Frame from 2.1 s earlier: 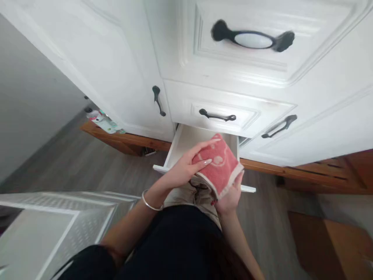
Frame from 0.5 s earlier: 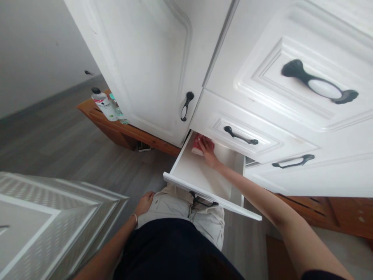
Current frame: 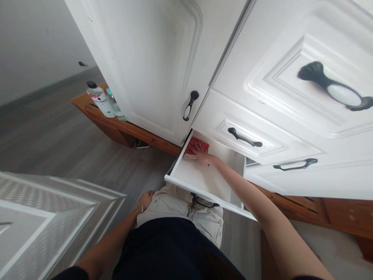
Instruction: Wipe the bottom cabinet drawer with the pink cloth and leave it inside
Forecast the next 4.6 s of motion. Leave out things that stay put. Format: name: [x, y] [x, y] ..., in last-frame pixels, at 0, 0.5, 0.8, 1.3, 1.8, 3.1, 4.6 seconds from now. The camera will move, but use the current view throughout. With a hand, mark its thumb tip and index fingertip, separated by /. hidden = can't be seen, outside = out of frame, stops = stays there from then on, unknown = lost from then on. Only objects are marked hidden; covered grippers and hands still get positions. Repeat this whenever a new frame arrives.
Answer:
pink cloth: [196, 149] [197, 167] [224, 154] [213, 180] [205, 148] hidden [235, 194]
left hand: [156, 192]/[155, 196] [158, 192]/[154, 197] [162, 184]/[164, 184] [188, 194]/[186, 190] [189, 193]/[187, 188] [187, 193]/[185, 189] [191, 209]/[190, 199]
right hand: [198, 162]/[189, 148] [207, 174]/[192, 169] [228, 165]/[217, 151] [225, 196]/[207, 183] [205, 151]/[202, 140] unknown

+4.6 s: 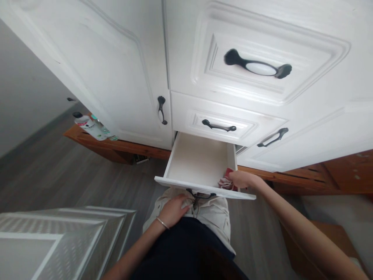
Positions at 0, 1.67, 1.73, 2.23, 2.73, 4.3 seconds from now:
pink cloth: [228, 180] [230, 191] [231, 190] [233, 153] [185, 150] [216, 177]
white drawer with black handle: [203, 166] [209, 148] stops
left hand: [190, 204]/[189, 195] [214, 149]/[210, 154] [216, 151]/[214, 154] [196, 188]/[196, 191] [198, 185]/[195, 184] [224, 133]/[225, 127]
right hand: [238, 183]/[235, 187] [229, 189]/[227, 192] [231, 189]/[228, 192] [219, 153]/[232, 152] [185, 162]/[180, 150] [216, 184]/[218, 179]

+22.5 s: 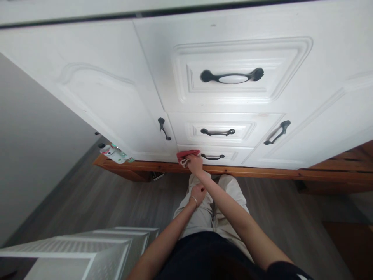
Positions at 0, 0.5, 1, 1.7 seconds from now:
pink cloth: [188, 156] [230, 161] [233, 170] [224, 200]
left hand: [206, 188]/[205, 192] [206, 187]/[203, 193] [215, 169]/[215, 168] [223, 150]/[222, 138]
right hand: [187, 161]/[185, 160] [230, 164]/[226, 163] [233, 173]/[232, 166] [230, 200]/[227, 194]

